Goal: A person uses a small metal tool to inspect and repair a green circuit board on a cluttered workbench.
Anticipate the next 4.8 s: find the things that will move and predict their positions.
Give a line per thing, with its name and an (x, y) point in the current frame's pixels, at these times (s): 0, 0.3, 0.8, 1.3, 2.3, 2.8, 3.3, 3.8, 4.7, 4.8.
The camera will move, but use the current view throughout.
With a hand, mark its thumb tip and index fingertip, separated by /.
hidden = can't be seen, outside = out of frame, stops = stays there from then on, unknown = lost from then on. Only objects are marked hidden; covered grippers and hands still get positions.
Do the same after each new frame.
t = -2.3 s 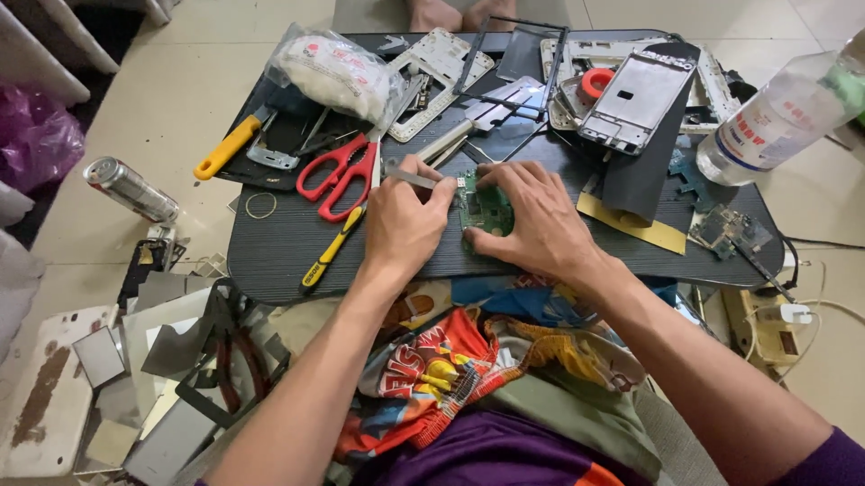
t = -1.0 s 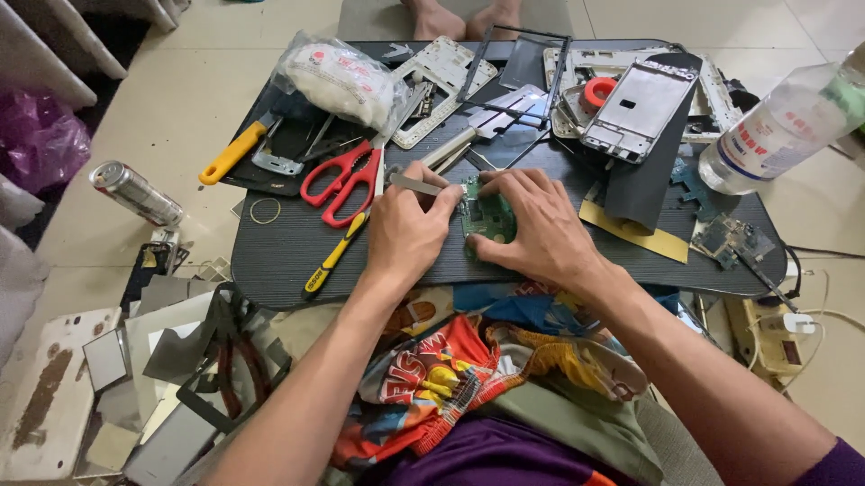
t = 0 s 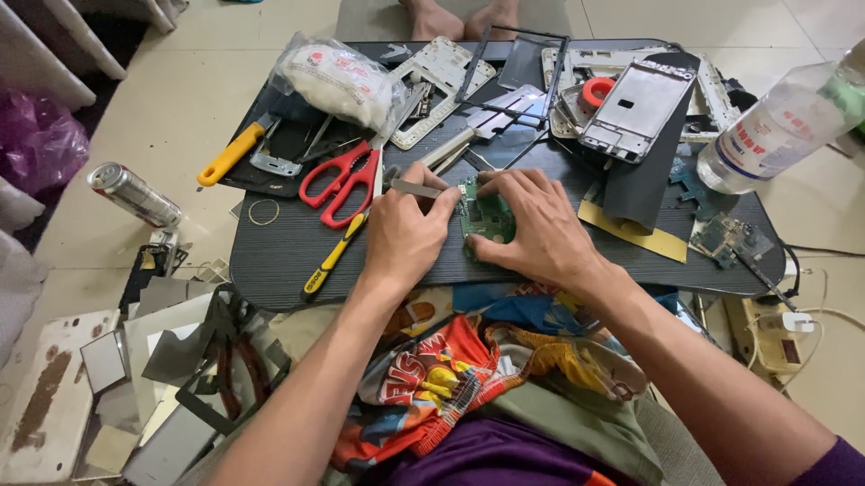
metal tweezers: (431, 192) (454, 231) (436, 202) (436, 201) (435, 199) (425, 196) (429, 199) stops
left hand: (454, 193)/(448, 195) (462, 220)/(466, 220) (464, 203)/(458, 201) (464, 200)/(457, 199) (461, 202)/(455, 200) (454, 196)/(446, 196) (460, 202)/(450, 200) (457, 205)/(451, 204) (464, 209)/(454, 208) (464, 208)/(454, 207)

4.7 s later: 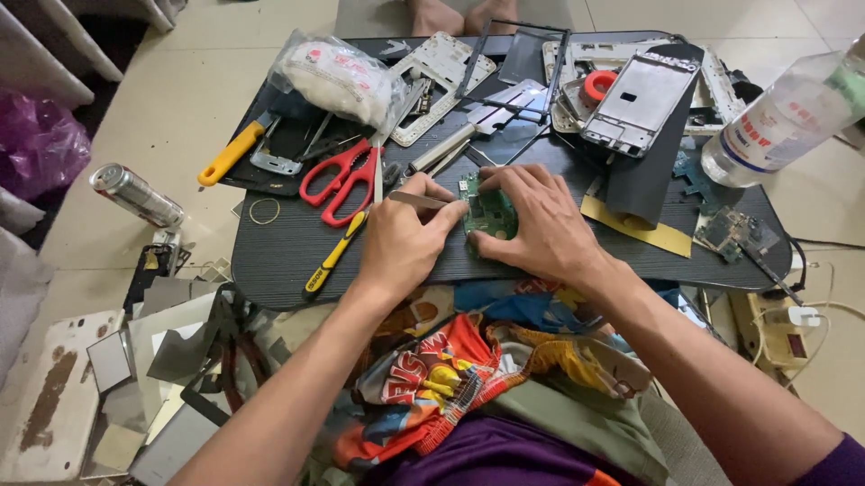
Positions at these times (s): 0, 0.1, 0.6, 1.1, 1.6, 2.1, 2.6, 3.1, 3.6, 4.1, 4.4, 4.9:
metal tweezers: (431, 203) (430, 201) (431, 201) (433, 184) (435, 180) (429, 192) (430, 190) (427, 187) (423, 189) (425, 189) stops
left hand: (465, 206)/(454, 205) (465, 205)/(454, 204) (464, 204)/(453, 202) (451, 192)/(449, 193) (449, 197)/(448, 202) (457, 195)/(449, 198) (456, 193)/(449, 198) (447, 191)/(443, 198) (450, 192)/(442, 196) stops

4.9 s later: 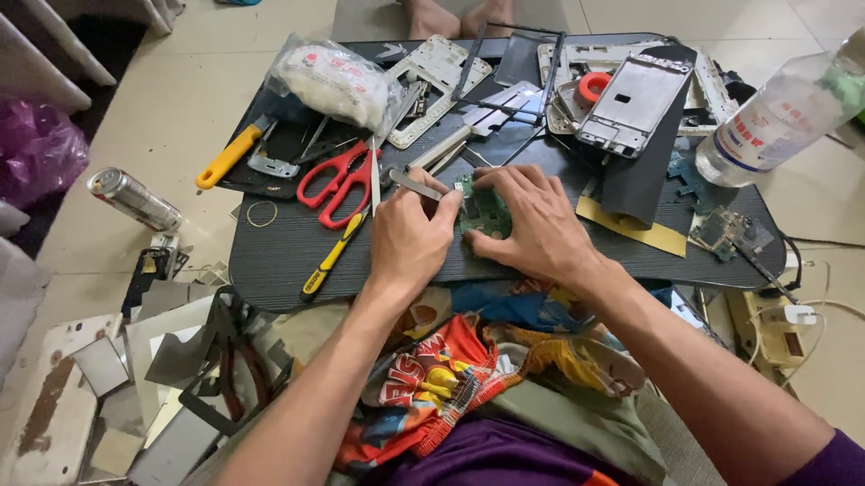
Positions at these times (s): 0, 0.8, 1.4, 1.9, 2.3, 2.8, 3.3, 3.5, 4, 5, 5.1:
green circuit board: (485, 212) (486, 212) (488, 212) (489, 213) (489, 211) (488, 210) (495, 232) (494, 225) (494, 220) stops
left hand: (453, 193)/(445, 201) (458, 194)/(450, 198) (463, 199)/(453, 200) (461, 197)/(453, 199) (463, 198)/(455, 200) (453, 188)/(448, 195) (461, 196)/(440, 190) (467, 202)/(445, 195) (473, 195)/(457, 192) stops
right hand: (470, 238)/(476, 188) (470, 237)/(476, 187) (471, 237)/(479, 188) (473, 237)/(480, 187) (473, 236)/(480, 187) (473, 238)/(480, 188) (479, 258)/(489, 204) (475, 231)/(506, 196) (473, 243)/(496, 183) stops

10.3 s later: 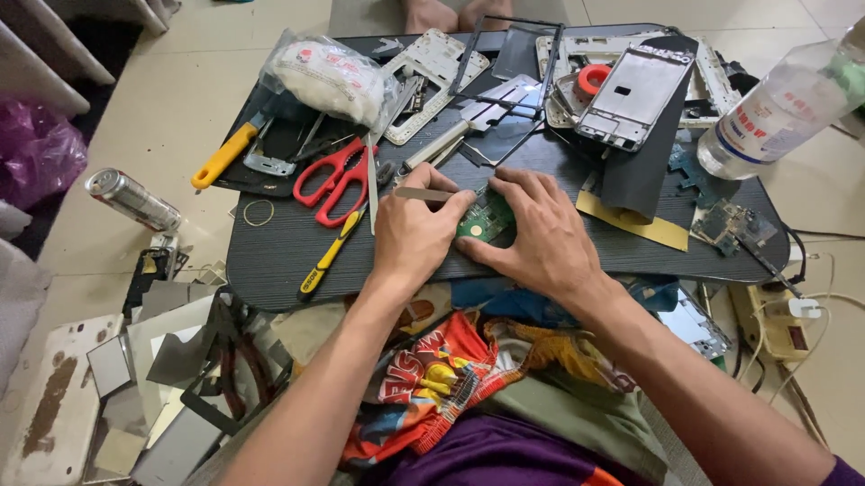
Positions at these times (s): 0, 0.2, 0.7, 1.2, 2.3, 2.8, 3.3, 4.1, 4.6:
metal tweezers: (437, 196) (440, 201) (453, 219) (438, 203) (437, 202) (475, 238) (435, 205) (438, 204) (456, 215)
left hand: (470, 197)/(455, 197) (471, 200)/(458, 199) (472, 215)/(466, 213) (472, 205)/(461, 203) (474, 205)/(463, 204) (472, 234)/(475, 226) (473, 208)/(458, 206) (475, 206)/(464, 204) (479, 214)/(473, 211)

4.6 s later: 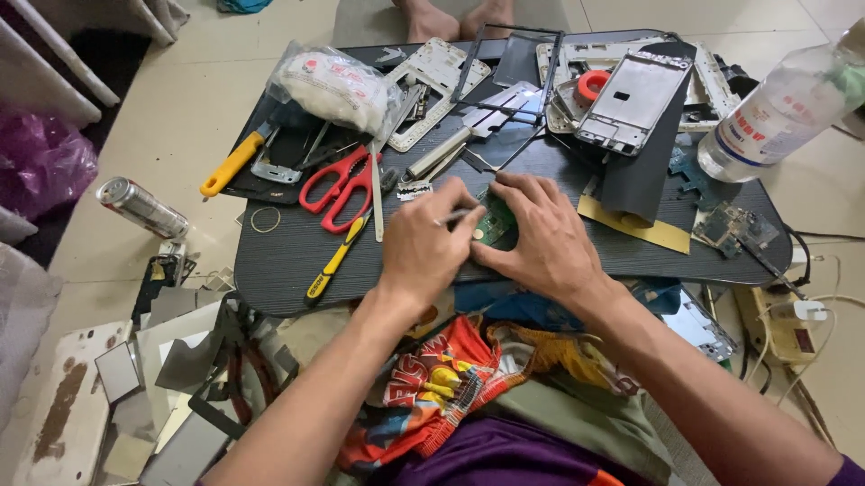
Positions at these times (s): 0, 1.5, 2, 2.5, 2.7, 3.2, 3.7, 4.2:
metal tweezers: (458, 215) (449, 194) (449, 197) (435, 196) (438, 197) (444, 205) (424, 190) (410, 187)
left hand: (480, 214)/(474, 211) (481, 195)/(469, 195) (485, 197)/(470, 198) (473, 199)/(459, 199) (476, 199)/(460, 197) (477, 204)/(466, 203) (460, 190)/(448, 192) (451, 172)/(441, 193)
right hand: (467, 249)/(492, 184) (467, 246)/(494, 183) (467, 247)/(494, 184) (467, 244)/(495, 181) (466, 244)/(492, 181) (466, 246)/(490, 184) (469, 248)/(489, 183) (478, 230)/(494, 185)

